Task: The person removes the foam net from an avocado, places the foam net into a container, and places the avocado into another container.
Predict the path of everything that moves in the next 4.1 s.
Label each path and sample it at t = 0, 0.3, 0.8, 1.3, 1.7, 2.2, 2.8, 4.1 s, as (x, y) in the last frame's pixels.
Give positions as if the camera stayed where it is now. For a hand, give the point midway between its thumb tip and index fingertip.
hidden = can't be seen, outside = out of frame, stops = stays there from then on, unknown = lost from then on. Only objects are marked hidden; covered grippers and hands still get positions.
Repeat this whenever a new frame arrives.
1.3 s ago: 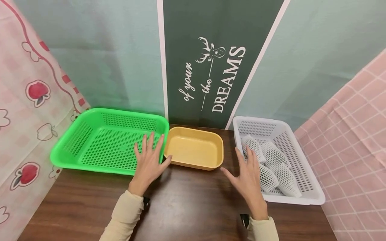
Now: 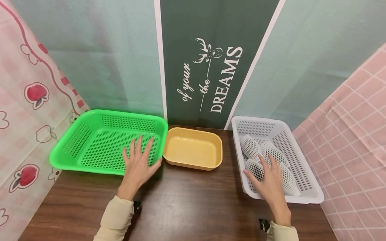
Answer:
left hand: (159, 150) (158, 151) (161, 153) (164, 157) stops
right hand: (259, 165) (263, 165) (264, 163) (259, 167) (259, 174) stops

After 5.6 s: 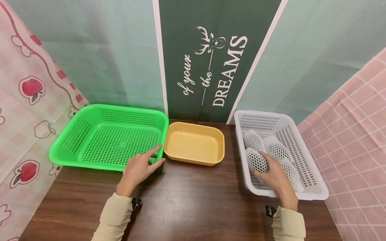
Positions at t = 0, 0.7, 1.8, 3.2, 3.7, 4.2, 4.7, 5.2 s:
white foam net: (257, 161) (258, 161) (242, 164) (194, 195) (196, 195) (199, 194) stops
dark avocado: (259, 163) (260, 163) (244, 166) (197, 196) stops
left hand: (166, 155) (164, 156) (165, 161) (176, 181) (180, 186) (188, 191) (194, 190) (196, 197)
right hand: (262, 164) (263, 162) (248, 166) (205, 201) (204, 202) (205, 201) stops

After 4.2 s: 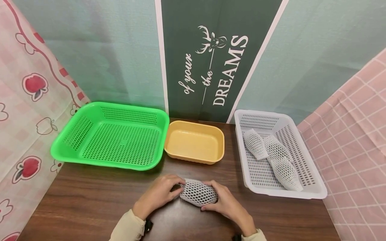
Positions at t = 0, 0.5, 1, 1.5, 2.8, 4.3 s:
white foam net: (198, 192) (200, 193) (200, 193) (202, 195) (208, 184) (221, 146)
dark avocado: (198, 193) (200, 193) (198, 194) (196, 195) (188, 184) (151, 148)
left hand: (187, 189) (193, 187) (196, 194) (199, 197) (196, 186) (156, 147)
right hand: (205, 199) (207, 198) (208, 199) (208, 200) (222, 190) (233, 155)

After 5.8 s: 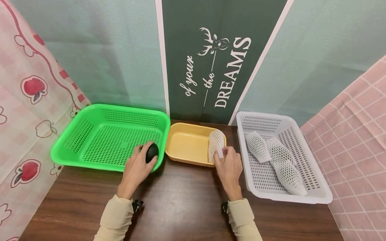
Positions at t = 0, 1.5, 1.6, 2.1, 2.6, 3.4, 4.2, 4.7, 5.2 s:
white foam net: (290, 177) (290, 177) (290, 177) (290, 177) (290, 177) (290, 177) (290, 177) (284, 172) (283, 173)
right hand: (225, 153) (225, 159) (227, 160) (242, 165) (261, 166) (290, 167) (299, 168) (295, 173) (293, 176)

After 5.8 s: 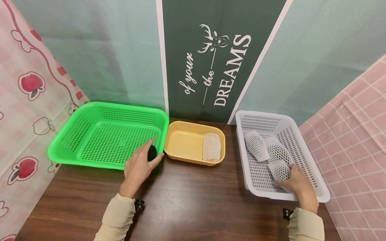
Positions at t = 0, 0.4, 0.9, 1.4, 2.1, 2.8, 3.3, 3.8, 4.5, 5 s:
white foam net: (280, 171) (280, 169) (282, 167) (282, 164) (270, 160) (254, 162) (242, 166) (231, 172) (210, 182) (204, 186)
dark avocado: (282, 172) (282, 171) (285, 169) (285, 166) (274, 161) (257, 164) (246, 168) (235, 173) (213, 183) (207, 187)
left hand: (161, 147) (160, 147) (161, 147) (161, 148) (161, 148) (161, 148) (163, 151) (167, 154) (174, 161) (181, 169)
right hand: (290, 175) (290, 175) (293, 171) (293, 168) (278, 162) (261, 165) (250, 169) (237, 174) (215, 184) (210, 188)

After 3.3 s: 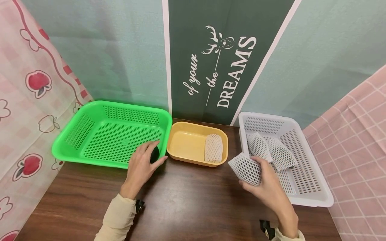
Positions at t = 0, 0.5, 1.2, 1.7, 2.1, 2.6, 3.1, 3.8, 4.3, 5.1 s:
white foam net: (246, 169) (234, 173) (213, 183) (206, 186) (205, 188) (205, 188) (208, 188) (209, 190) (208, 192) (209, 194)
dark avocado: (249, 171) (237, 175) (216, 184) (209, 188) (208, 189) (208, 189) (210, 189) (210, 191) (208, 192) (203, 193)
left hand: (166, 151) (170, 155) (176, 161) (184, 170) (186, 178) (191, 186) (196, 190) (200, 188) (204, 190) (206, 194)
right hand: (252, 171) (240, 176) (217, 185) (212, 189) (210, 191) (211, 191) (215, 193) (217, 195) stops

